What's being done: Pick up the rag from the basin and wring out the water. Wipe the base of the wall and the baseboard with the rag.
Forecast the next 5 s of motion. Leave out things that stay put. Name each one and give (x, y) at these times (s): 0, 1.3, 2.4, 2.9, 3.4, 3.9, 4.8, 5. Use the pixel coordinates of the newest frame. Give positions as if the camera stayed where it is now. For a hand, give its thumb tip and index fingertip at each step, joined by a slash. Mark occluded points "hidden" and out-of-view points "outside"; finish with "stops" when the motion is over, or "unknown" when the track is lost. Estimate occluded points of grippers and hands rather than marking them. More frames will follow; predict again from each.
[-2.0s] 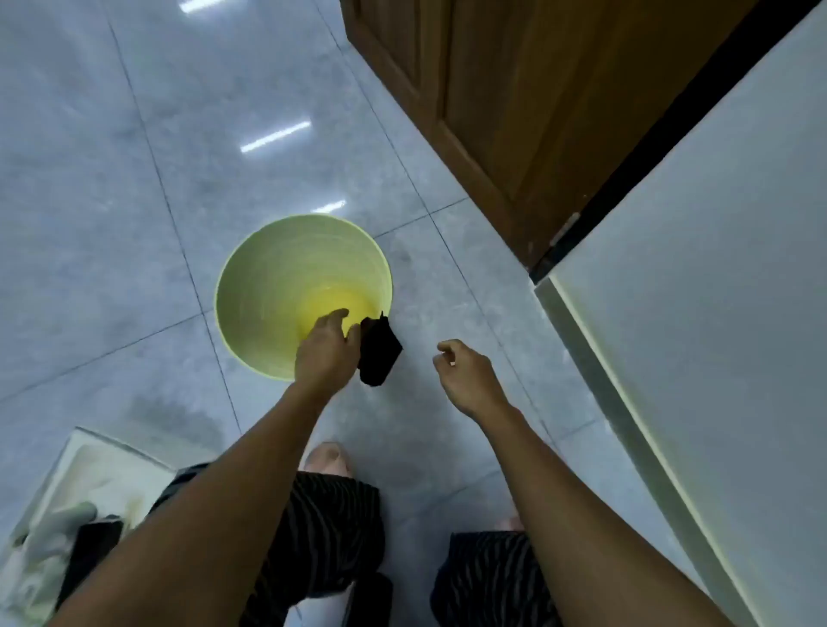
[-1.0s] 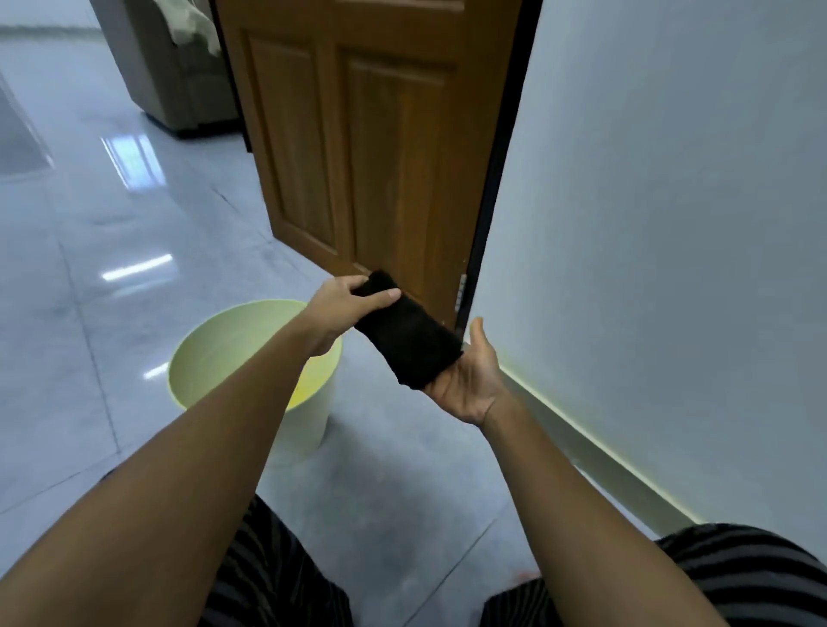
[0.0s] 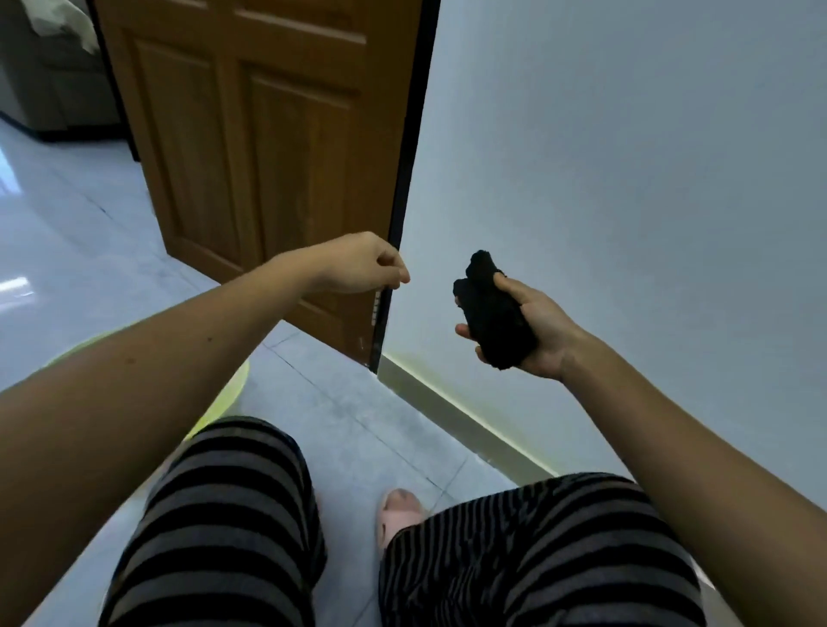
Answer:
black rag: (494, 314) (417, 383) (396, 365) (413, 375) (461, 419) (464, 423) (485, 427) (472, 429)
left hand: (410, 269)/(411, 281) (370, 444)/(360, 409) (371, 449)/(359, 411) (370, 449)/(358, 410) (385, 452)/(391, 422) (395, 462)/(398, 433) (428, 471)/(428, 445) (427, 470)/(428, 445)
right hand: (490, 278)/(466, 287) (406, 400)/(396, 388) (389, 385)/(375, 371) (409, 391)/(396, 383) (459, 431)/(445, 425) (462, 436)/(445, 427) (483, 443)/(468, 432) (471, 446)/(456, 432)

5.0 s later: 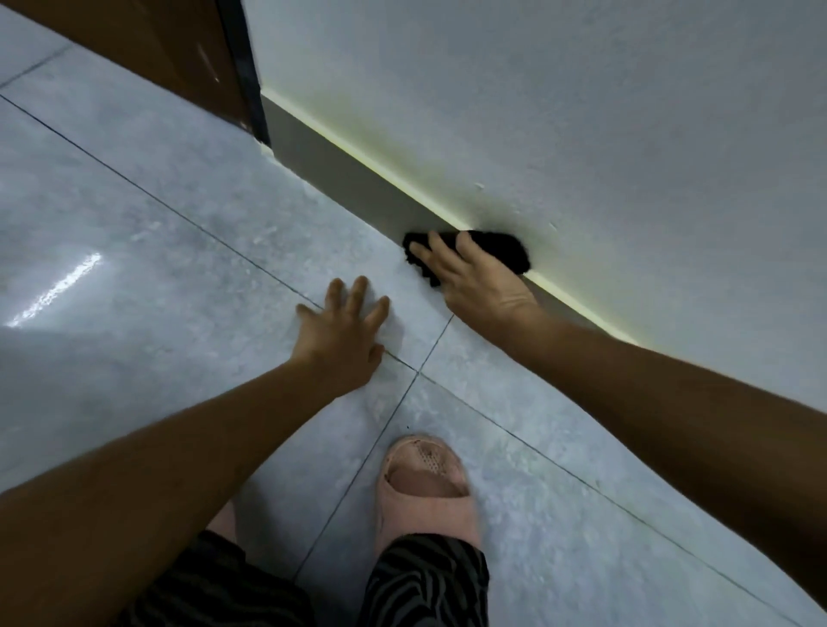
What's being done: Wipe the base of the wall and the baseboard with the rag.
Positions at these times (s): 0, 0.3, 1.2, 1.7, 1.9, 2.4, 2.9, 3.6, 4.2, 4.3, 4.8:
black rag: (467, 253) (574, 324) (569, 319) (619, 359) (623, 345) (677, 396) (647, 397) (709, 438) (739, 461) (790, 490) (722, 449)
left hand: (383, 339)/(384, 290) (430, 363)/(443, 316) (446, 353)/(448, 313) (491, 395)/(490, 338) (526, 417)/(528, 359) (520, 419)/(525, 359) (525, 424)/(527, 362) (579, 479)/(592, 420) (610, 498)/(623, 438) (610, 500)/(624, 438) (641, 528)/(650, 470)
right hand: (466, 290)/(438, 264) (574, 350)/(545, 329) (562, 347)/(527, 316) (616, 391)/(582, 363) (630, 381)/(592, 353) (678, 424)/(638, 398) (650, 423)/(620, 397) (722, 469)/(704, 458) (749, 492)/(734, 484) (803, 513)/(773, 499) (738, 483)/(708, 460)

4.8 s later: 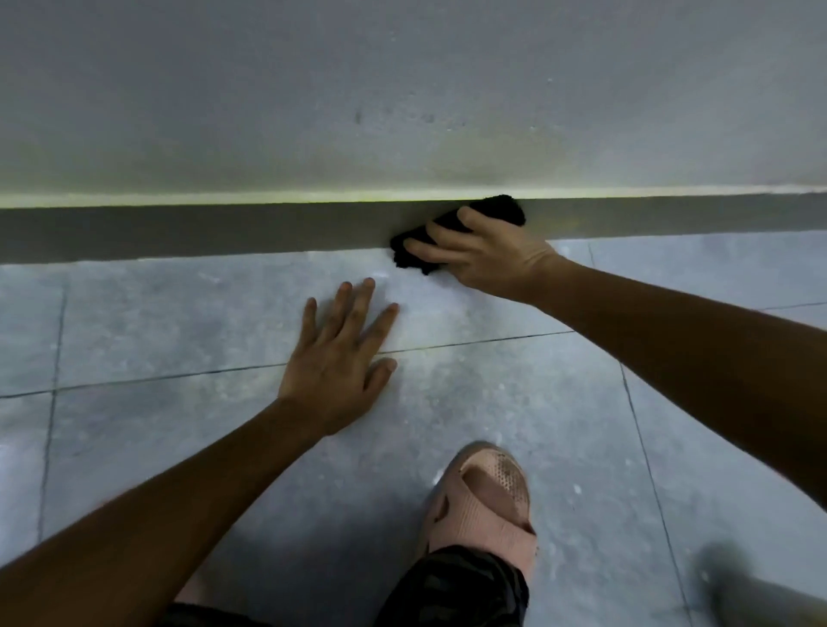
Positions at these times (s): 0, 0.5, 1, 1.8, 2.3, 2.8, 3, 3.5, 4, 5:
black rag: (457, 230) (583, 327) (504, 236) (553, 245) (576, 252) (611, 243) (592, 251) (613, 246) (579, 270) (579, 276)
left hand: (396, 358)/(393, 297) (445, 358)/(446, 299) (431, 354)/(429, 294) (440, 353)/(434, 292) (451, 357)/(453, 304) (452, 357)/(453, 302) (453, 357)/(453, 303) (456, 356)/(460, 297) (455, 357)/(456, 300) (428, 340)/(423, 275)
right hand: (482, 253)/(458, 249) (579, 327)/(576, 293) (508, 212)/(513, 208) (547, 249)/(547, 234) (572, 256)/(575, 240) (608, 242)/(614, 231) (592, 245)/(590, 240) (611, 243)/(610, 237) (552, 288)/(583, 257) (574, 253)/(637, 254)

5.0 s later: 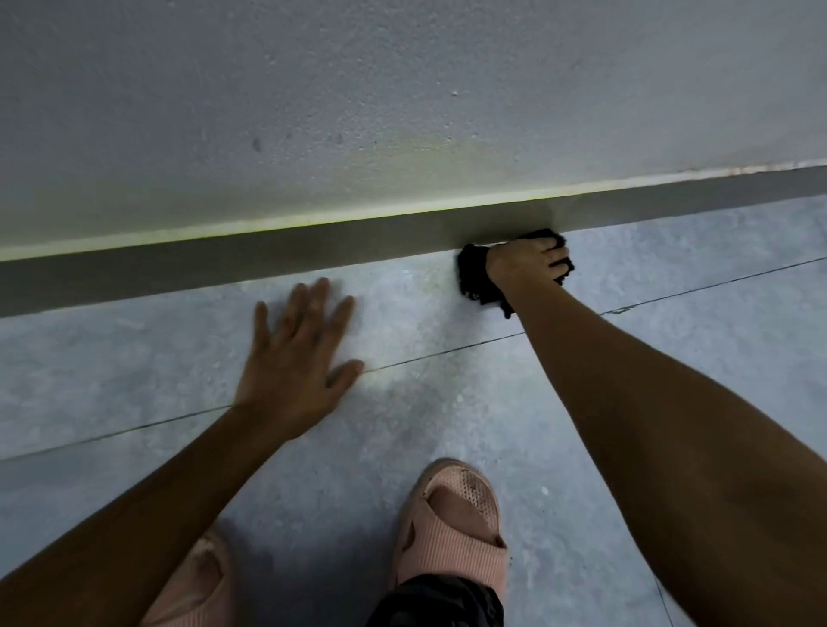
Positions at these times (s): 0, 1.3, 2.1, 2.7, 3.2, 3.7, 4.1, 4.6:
black rag: (510, 270) (492, 290) (455, 296) (322, 310) (253, 330) (340, 288) (123, 313) (63, 325)
left hand: (361, 362)/(348, 293) (232, 378)/(186, 313) (147, 401)/(93, 346) (130, 413)/(74, 356) outside outside outside outside
right hand: (501, 248)/(561, 242) (479, 328)/(489, 254) (435, 305)/(434, 270) (304, 334)/(285, 300) (252, 358)/(214, 324) (348, 309)/(322, 280) (160, 337)/(82, 319) (89, 357)/(9, 321)

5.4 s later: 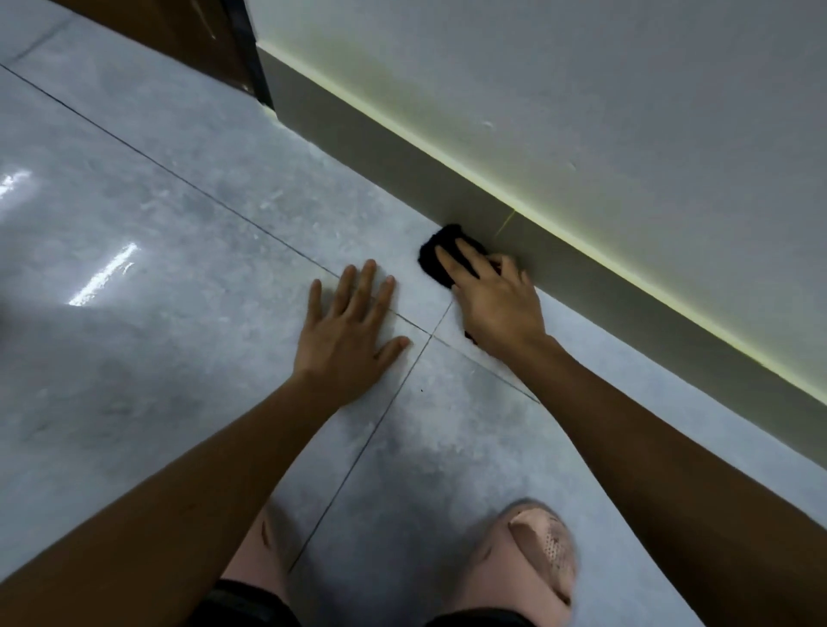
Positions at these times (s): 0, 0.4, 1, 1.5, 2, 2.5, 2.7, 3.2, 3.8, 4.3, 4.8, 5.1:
black rag: (463, 268) (434, 248) (399, 228) (390, 226) (273, 158) (268, 174) (279, 163) (260, 144) (339, 198) (459, 330) (526, 381) (567, 354)
left hand: (408, 334)/(391, 269) (351, 285)/(321, 229) (290, 257)/(252, 204) (250, 233)/(205, 179) (255, 244)/(202, 185) (265, 256)/(197, 191) (272, 260)/(196, 193) (273, 258)/(195, 191) (274, 259)/(225, 207) (360, 302)/(341, 250) (439, 354)/(430, 297) (479, 361)/(473, 306)
right hand: (465, 291)/(443, 244) (445, 273)/(418, 225) (405, 248)/(381, 208) (409, 271)/(390, 220) (283, 172)/(251, 130) (288, 188)/(239, 154) (301, 184)/(251, 149) (277, 159)/(234, 122) (355, 221)/(313, 181) (488, 359)/(436, 328) (547, 427)/(504, 375) (571, 389)/(546, 331)

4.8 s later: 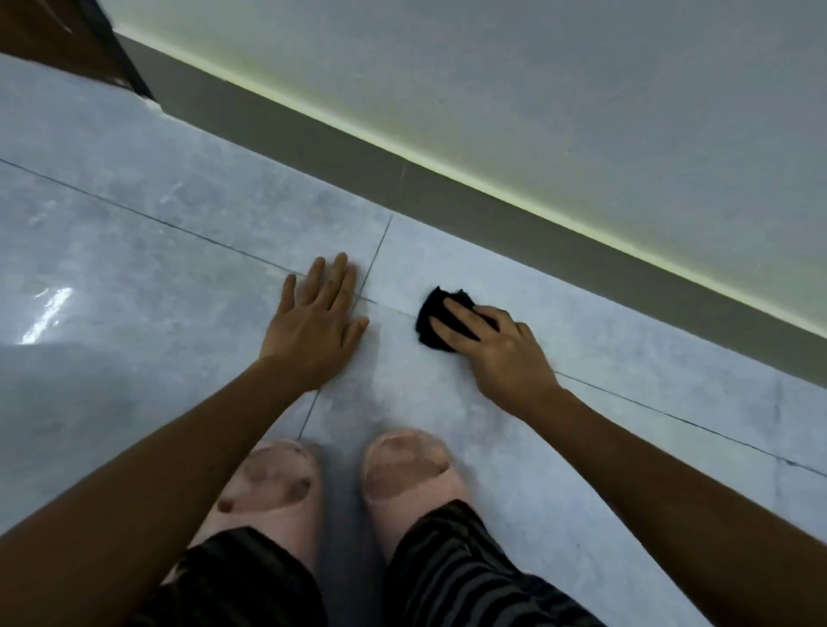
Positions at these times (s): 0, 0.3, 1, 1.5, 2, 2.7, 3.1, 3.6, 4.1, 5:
black rag: (457, 324) (491, 291) (533, 361) (598, 364) (760, 437) (699, 425) (475, 354) (695, 464) (633, 363) (459, 271)
left hand: (366, 313)/(349, 261) (406, 312)/(394, 263) (480, 349)/(470, 299) (531, 361)/(523, 310) (527, 371)/(522, 310) (433, 327)/(423, 277) (395, 314)/(392, 270) (495, 371)/(493, 330) (489, 373)/(486, 335) (402, 318)/(393, 270)
right hand: (485, 363)/(436, 323) (501, 324)/(468, 274) (556, 395)/(515, 357) (608, 401)/(585, 346) (747, 440)/(772, 403) (686, 447)/(701, 399) (481, 380)/(438, 354) (703, 516)/(683, 446) (627, 391)/(623, 334) (473, 297)/(434, 254)

